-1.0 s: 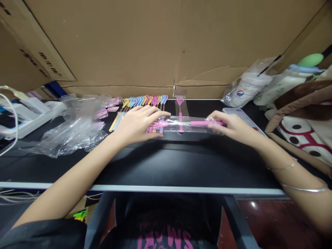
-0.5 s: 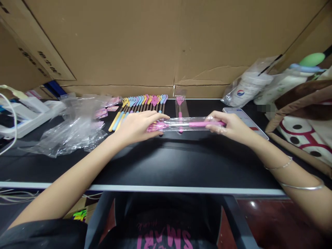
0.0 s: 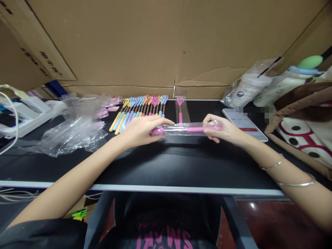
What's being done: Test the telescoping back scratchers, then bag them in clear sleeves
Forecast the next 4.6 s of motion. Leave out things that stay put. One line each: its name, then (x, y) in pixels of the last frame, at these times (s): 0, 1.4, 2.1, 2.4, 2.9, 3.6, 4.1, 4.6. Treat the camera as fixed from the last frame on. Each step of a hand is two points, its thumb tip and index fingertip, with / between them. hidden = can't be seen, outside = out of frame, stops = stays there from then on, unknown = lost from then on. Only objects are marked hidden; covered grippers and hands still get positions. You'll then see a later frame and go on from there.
pink back scratcher in clear sleeve: (186, 129) (185, 126) (185, 130) (184, 133) (182, 135) (181, 133) (177, 126) (177, 124)
left hand: (165, 135)/(171, 125) (158, 132)/(164, 118) (160, 137)/(167, 124) (167, 136)/(171, 129) (167, 135)/(169, 131) (168, 137)/(165, 135) (164, 131)/(161, 131) unknown
right hand: (202, 131)/(207, 129) (207, 123)/(207, 124) (204, 128)/(202, 129) (201, 130)/(200, 130) (201, 132)/(198, 130) (201, 130)/(196, 129) (208, 117)/(201, 117) (209, 117)/(201, 116)

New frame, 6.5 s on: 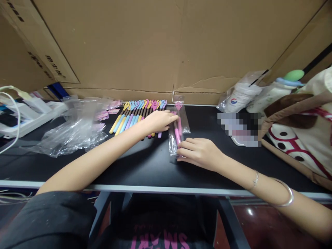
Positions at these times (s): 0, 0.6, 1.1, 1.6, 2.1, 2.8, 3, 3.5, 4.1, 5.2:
left hand: (168, 124)/(176, 121) (172, 156)/(169, 148) (172, 155)/(168, 153) (170, 153)/(169, 152) (170, 153)/(168, 152) (171, 150)/(169, 150) (170, 150)/(166, 151) (169, 150)/(165, 151) (171, 150)/(167, 148) (172, 153)/(166, 151)
right hand: (178, 158)/(180, 154) (173, 158)/(178, 156) (174, 158)/(178, 155) (180, 155)/(179, 156) (180, 155)/(178, 156) (177, 152)/(178, 152) (176, 151)/(179, 151) (175, 150)/(178, 149) (176, 149)/(175, 149) (180, 151)/(178, 151)

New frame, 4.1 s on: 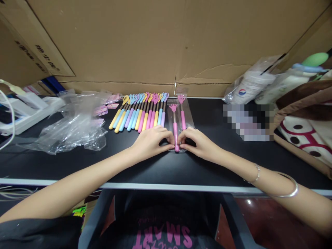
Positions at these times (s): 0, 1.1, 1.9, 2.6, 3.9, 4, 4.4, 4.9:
left hand: (174, 146)/(170, 144) (175, 149)/(169, 147) (175, 150)/(169, 147) (175, 139)/(171, 138) (179, 147)/(179, 147) (178, 147)/(179, 147) (176, 144)/(178, 145) (177, 147)/(172, 143)
right hand: (180, 144)/(179, 145) (184, 147)/(182, 147) (185, 149)/(183, 150) (183, 150)/(177, 146) (181, 152)/(182, 143) (183, 147)/(183, 144) (181, 151)/(182, 144) (185, 143)/(185, 146)

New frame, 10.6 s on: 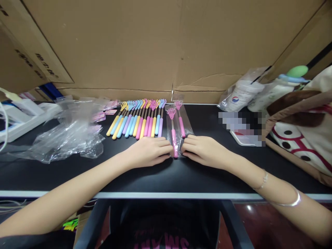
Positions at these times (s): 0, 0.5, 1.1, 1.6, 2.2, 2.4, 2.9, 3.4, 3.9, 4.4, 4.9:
pink back scratcher in clear sleeve: (174, 131) (174, 132) (175, 131) (175, 130) (172, 123) (172, 122) stops
left hand: (169, 155)/(170, 154) (170, 156)/(170, 154) (174, 158)/(173, 150) (176, 155)/(181, 149) (171, 142)/(175, 138) (171, 140)/(174, 136) (172, 136)/(175, 132) (172, 133)/(176, 127) (173, 136)/(177, 127) (157, 128)/(162, 120) (81, 149)/(89, 139)
right hand: (184, 153)/(181, 153) (185, 156)/(183, 156) (185, 157)/(185, 156) (192, 136)/(186, 133) (190, 139)/(181, 134) (190, 139)/(181, 134) (190, 139)/(180, 134) (190, 139)/(181, 130) (191, 138)/(181, 129) (190, 141)/(182, 137) (188, 145)/(183, 145)

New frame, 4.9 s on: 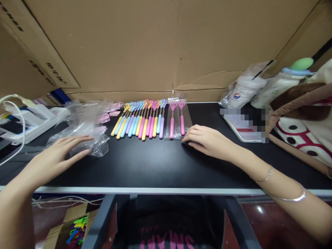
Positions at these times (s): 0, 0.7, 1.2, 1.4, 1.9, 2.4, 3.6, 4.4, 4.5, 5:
empty clear plastic sleeve: (80, 128) (84, 132) (119, 127) (138, 125) (160, 132) (175, 139) (185, 134) (187, 135) (189, 136) (182, 137)
left hand: (89, 148)/(96, 139) (64, 146)/(69, 131) unknown
right hand: (189, 143)/(184, 143) (190, 143)/(185, 143) (190, 143)/(184, 145) (189, 143)/(184, 144) (188, 144)/(180, 139) (188, 144)/(181, 137) (193, 134)/(188, 127) (194, 132)/(188, 127) (194, 131)/(188, 127) (190, 132)/(187, 134)

